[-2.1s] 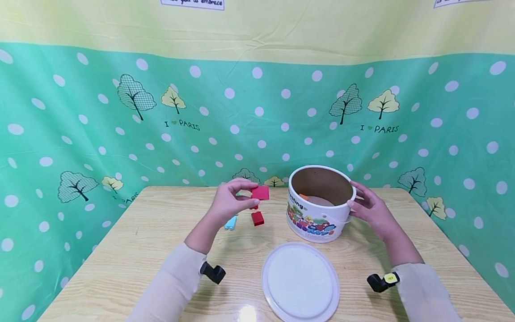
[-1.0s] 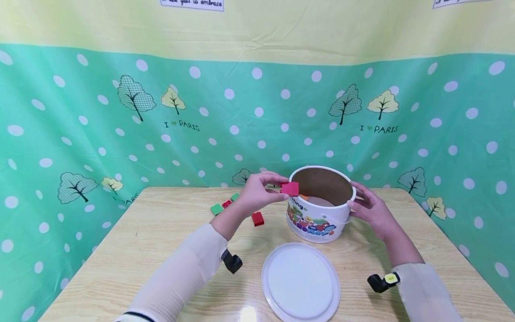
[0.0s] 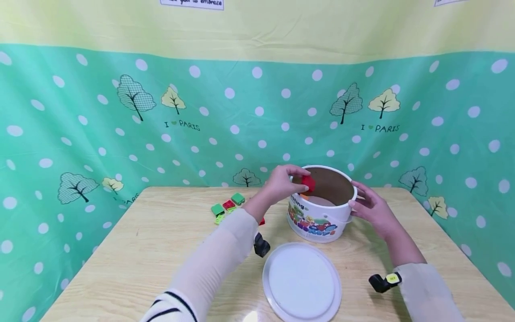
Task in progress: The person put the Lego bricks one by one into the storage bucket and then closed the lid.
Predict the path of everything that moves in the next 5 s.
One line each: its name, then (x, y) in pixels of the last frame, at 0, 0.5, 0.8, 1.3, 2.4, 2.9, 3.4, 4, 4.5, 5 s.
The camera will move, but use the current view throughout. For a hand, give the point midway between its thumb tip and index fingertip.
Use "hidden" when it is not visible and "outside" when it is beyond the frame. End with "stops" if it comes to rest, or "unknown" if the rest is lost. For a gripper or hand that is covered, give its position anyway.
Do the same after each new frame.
red Lego brick: (309, 183) (325, 204) stops
left hand: (307, 181) (306, 181) (298, 187) (284, 196) (247, 198) (234, 204) (220, 207) (210, 208) stops

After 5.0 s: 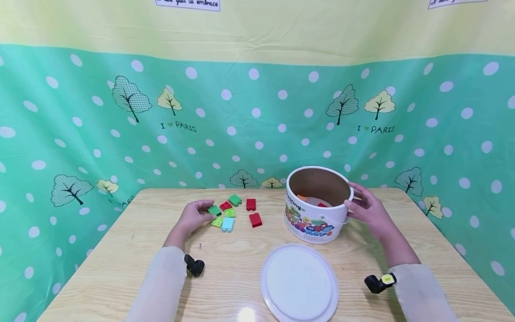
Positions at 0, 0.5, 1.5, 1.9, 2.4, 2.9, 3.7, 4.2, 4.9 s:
green Lego brick: (214, 210) (214, 210) (209, 213) (213, 211) (219, 210) (228, 210) (244, 209) (256, 205) (277, 193)
left hand: (210, 210) (212, 212) (206, 213) (210, 212) (218, 211) (225, 212) (242, 210) (255, 206) (277, 194)

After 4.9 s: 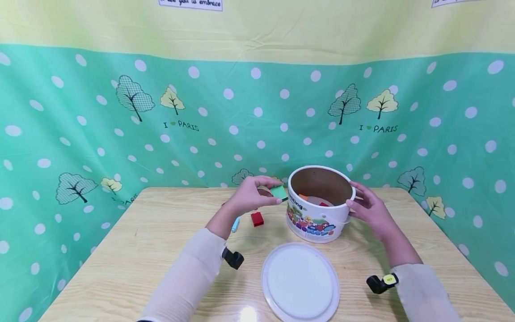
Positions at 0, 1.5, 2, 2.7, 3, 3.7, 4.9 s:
left hand: (279, 194) (303, 180) (290, 182) (268, 189) (259, 195) (238, 205) (219, 227)

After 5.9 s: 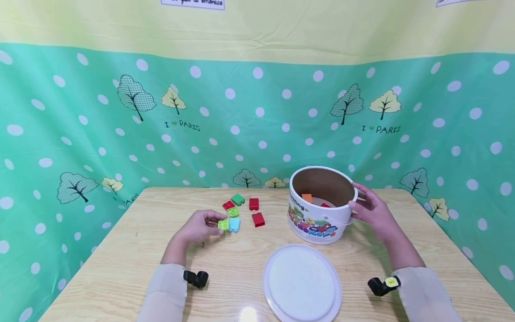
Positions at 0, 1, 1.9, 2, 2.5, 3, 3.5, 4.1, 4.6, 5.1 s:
lime green Lego brick: (224, 224) (242, 209) (267, 206) (269, 205) (277, 200) (287, 192) (300, 188) (308, 183) hidden hidden
left hand: (221, 227) (241, 212) (266, 209) (267, 208) (277, 203) (287, 195) (301, 190) (310, 185) (301, 179) (281, 186)

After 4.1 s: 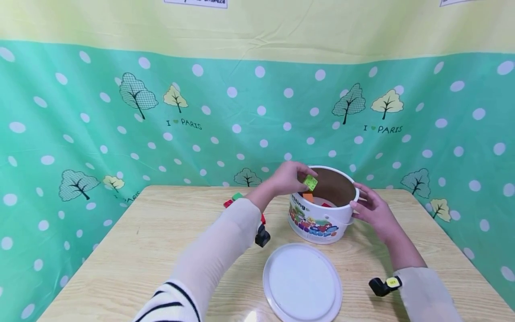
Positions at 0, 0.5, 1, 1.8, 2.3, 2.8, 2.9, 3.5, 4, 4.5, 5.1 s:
left hand: (311, 184) (303, 178) (282, 185) (258, 192) (247, 200) (236, 209) (233, 211) (230, 220) (232, 224) (233, 225) (235, 229)

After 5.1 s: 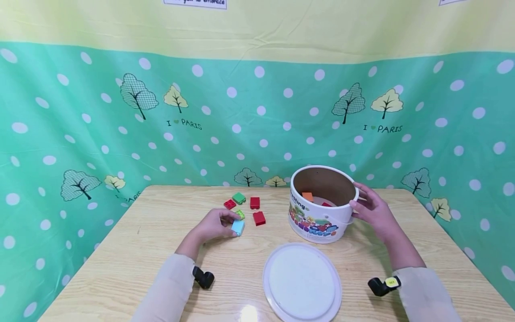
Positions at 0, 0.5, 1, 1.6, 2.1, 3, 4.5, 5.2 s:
light blue Lego brick: (237, 227) (238, 225) (242, 220) (252, 211) (265, 201) (295, 186) hidden hidden
left hand: (235, 229) (237, 227) (241, 222) (251, 213) (265, 204) (296, 188) (298, 177) (283, 183)

